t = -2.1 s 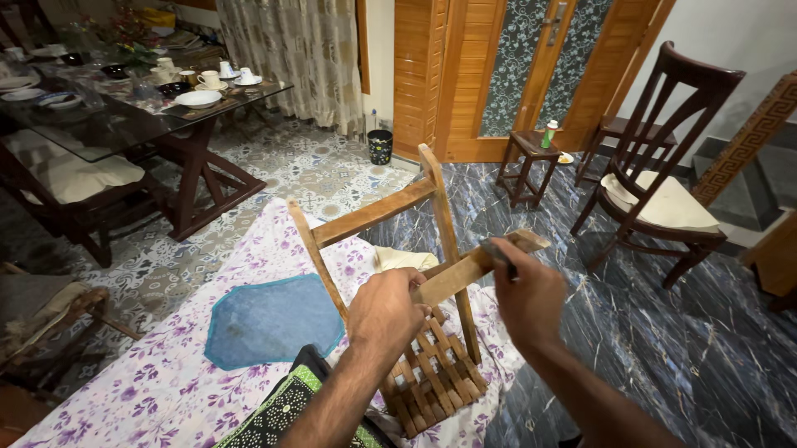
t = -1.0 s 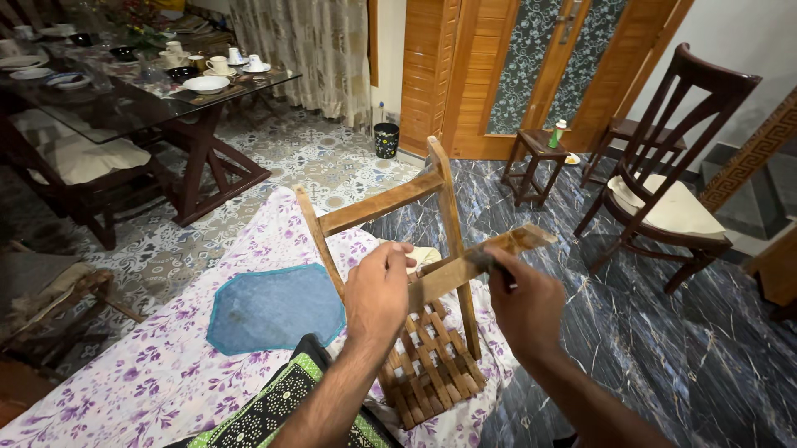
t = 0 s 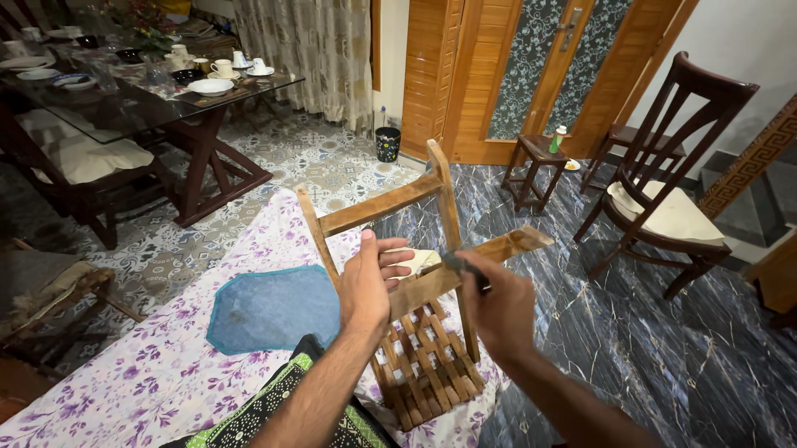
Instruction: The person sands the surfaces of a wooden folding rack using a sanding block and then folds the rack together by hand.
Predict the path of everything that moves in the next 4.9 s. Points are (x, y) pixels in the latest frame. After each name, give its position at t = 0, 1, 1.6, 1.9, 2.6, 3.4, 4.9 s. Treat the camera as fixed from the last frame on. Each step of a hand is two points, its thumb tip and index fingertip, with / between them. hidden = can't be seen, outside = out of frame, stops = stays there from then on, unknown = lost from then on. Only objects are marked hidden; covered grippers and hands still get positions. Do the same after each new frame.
dark sanding block: (464, 269) (464, 289) (442, 276) (449, 287) (430, 305) (426, 303) (422, 297)
right hand: (463, 268)/(459, 252) (463, 290)/(457, 275) (439, 274)/(433, 257) (454, 286)/(447, 267) (429, 304)/(421, 284) (431, 305)/(423, 292) (424, 303)/(416, 283)

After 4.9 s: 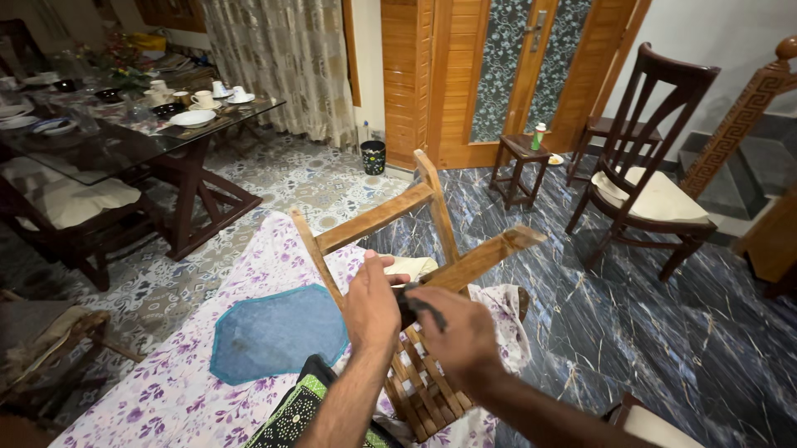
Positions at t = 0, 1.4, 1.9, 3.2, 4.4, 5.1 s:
dark sanding block: (420, 307) (414, 331) (515, 257) (477, 294) (457, 302) (503, 273)
left hand: (368, 253)/(393, 264) (371, 253)/(394, 263) (389, 258)/(403, 268) (428, 314)/(408, 318) (399, 311)/(400, 304) (422, 299)/(392, 287)
right hand: (422, 312)/(412, 294) (412, 337)/(399, 318) (522, 260)/(514, 251) (479, 263)/(473, 285) (439, 266)/(437, 287) (491, 287)/(486, 271)

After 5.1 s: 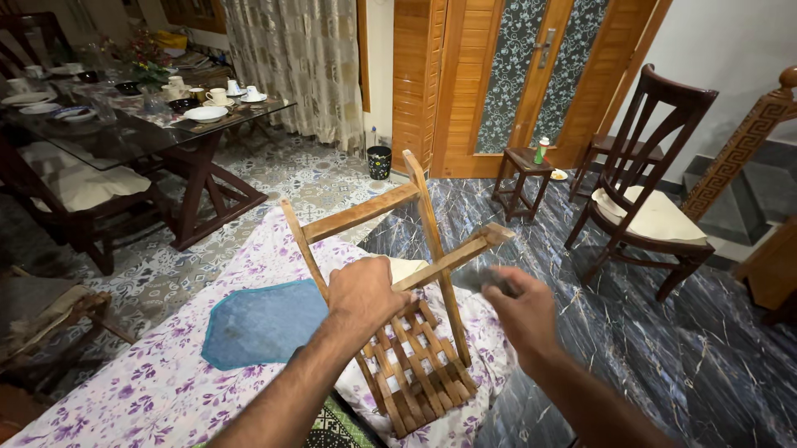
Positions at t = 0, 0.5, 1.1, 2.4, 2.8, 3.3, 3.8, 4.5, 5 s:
dark sanding block: (494, 280) (482, 258) (489, 256) (471, 258) (466, 261) (460, 271) (461, 283) (469, 268) (486, 260)
left hand: (413, 300)/(385, 287) (405, 251)/(398, 280) (391, 241)/(401, 269) (401, 250)/(409, 277) stops
right hand: (481, 293)/(478, 277) (489, 264)/(493, 252) (500, 269)/(487, 246) (492, 259)/(475, 243) (493, 263)/(474, 248) (483, 270)/(460, 261) (473, 289)/(460, 269) (483, 261)/(468, 250) (501, 262)/(485, 248)

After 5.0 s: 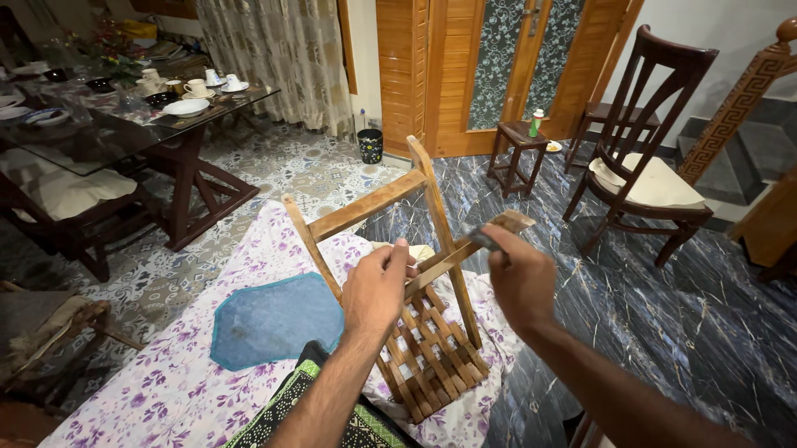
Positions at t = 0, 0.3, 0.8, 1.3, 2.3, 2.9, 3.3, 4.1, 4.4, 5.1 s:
wooden folding rack: (415, 281) (416, 279) (414, 278) (415, 278) (408, 282) (419, 275) (420, 274) (404, 284) (401, 287) (402, 291)
dark sanding block: (486, 240) (492, 238) (473, 243) (466, 258) (471, 256) (483, 242) (471, 258) (446, 278) (446, 265) (455, 283)
left hand: (403, 242)/(412, 268) (404, 242)/(410, 268) (401, 242)/(409, 266) (399, 241)/(405, 265) (388, 229)/(405, 256) (374, 235)/(391, 261) (347, 249)/(374, 269) (352, 240)/(380, 262) stops
right hand: (501, 241)/(484, 227) (506, 239)/(490, 222) (490, 241)/(473, 229) (478, 263)/(466, 242) (477, 258)/(465, 239) (480, 247)/(471, 228) (474, 264)/(464, 245) (452, 284)/(435, 258) (444, 265)/(437, 247) (454, 287)/(443, 271)

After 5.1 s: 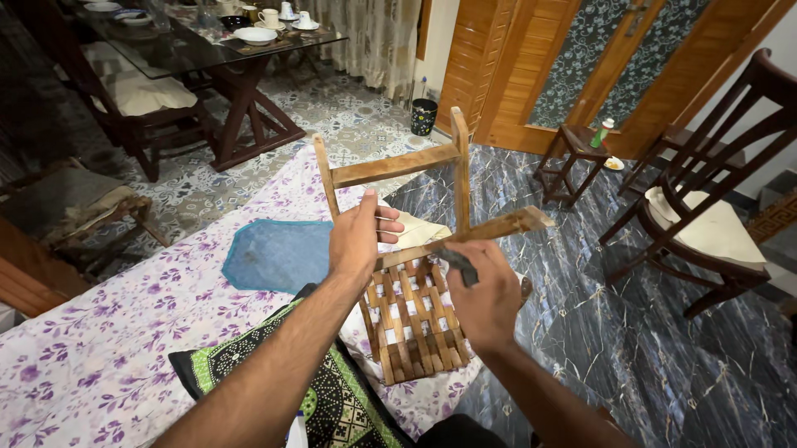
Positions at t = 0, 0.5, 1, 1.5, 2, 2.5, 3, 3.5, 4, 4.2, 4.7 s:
wooden folding rack: (403, 256) (407, 255) (409, 255) (408, 258) (403, 260) (402, 262) (404, 262) (406, 261) (412, 250) (422, 249) (425, 252)
dark sanding block: (457, 263) (467, 260) (457, 255) (443, 252) (429, 257) (405, 271) (405, 275) (393, 288) (401, 288) (429, 298) (455, 261)
left hand: (368, 191)/(394, 219) (370, 190)/(395, 219) (369, 190)/(395, 217) (370, 191)/(395, 219) (368, 192)/(396, 219) (369, 193)/(398, 220) (365, 191)/(396, 217) (364, 191)/(398, 217) (373, 193)/(403, 217) (409, 212)/(411, 231) (425, 232)/(401, 249)
right hand: (455, 266)/(448, 247) (462, 265)/(456, 243) (455, 257)/(447, 242) (444, 252)/(435, 236) (428, 253)/(418, 241) (408, 270)/(399, 253) (405, 277)/(397, 260) (398, 288)/(387, 272) (401, 291)/(394, 271) (415, 303)/(410, 290) (453, 221)/(452, 248)

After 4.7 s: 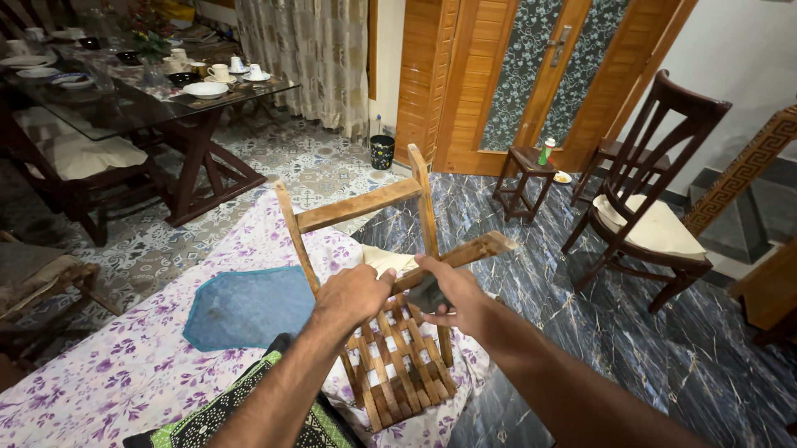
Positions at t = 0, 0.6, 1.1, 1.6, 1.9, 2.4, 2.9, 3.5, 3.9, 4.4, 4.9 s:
wooden folding rack: (396, 289) (400, 283) (400, 277) (400, 279) (398, 279) (390, 278) (388, 275) (384, 281) (391, 281) stops
dark sanding block: (426, 295) (429, 296) (428, 293) (426, 291) (422, 292) (416, 288) (410, 324) (417, 269) (483, 262) (466, 261) (469, 256)
left hand: (394, 270)/(372, 289) (409, 289)/(384, 300) (409, 284)/(388, 300) (405, 299)/(377, 293) (408, 305)/(374, 287) (400, 301)/(376, 291) (387, 233)/(385, 252) (409, 270)/(406, 261) (401, 259)/(402, 249) (414, 257)/(399, 265) (406, 237)/(394, 263)
right hand: (420, 256)/(421, 282) (431, 266)/(422, 281) (429, 256)/(420, 280) (430, 265)/(420, 271) (434, 263)/(415, 265) (429, 263)/(411, 265) (424, 313)/(408, 309) (418, 277)/(417, 253) (472, 264)/(485, 250) (464, 262)/(467, 242) (469, 267)/(468, 248)

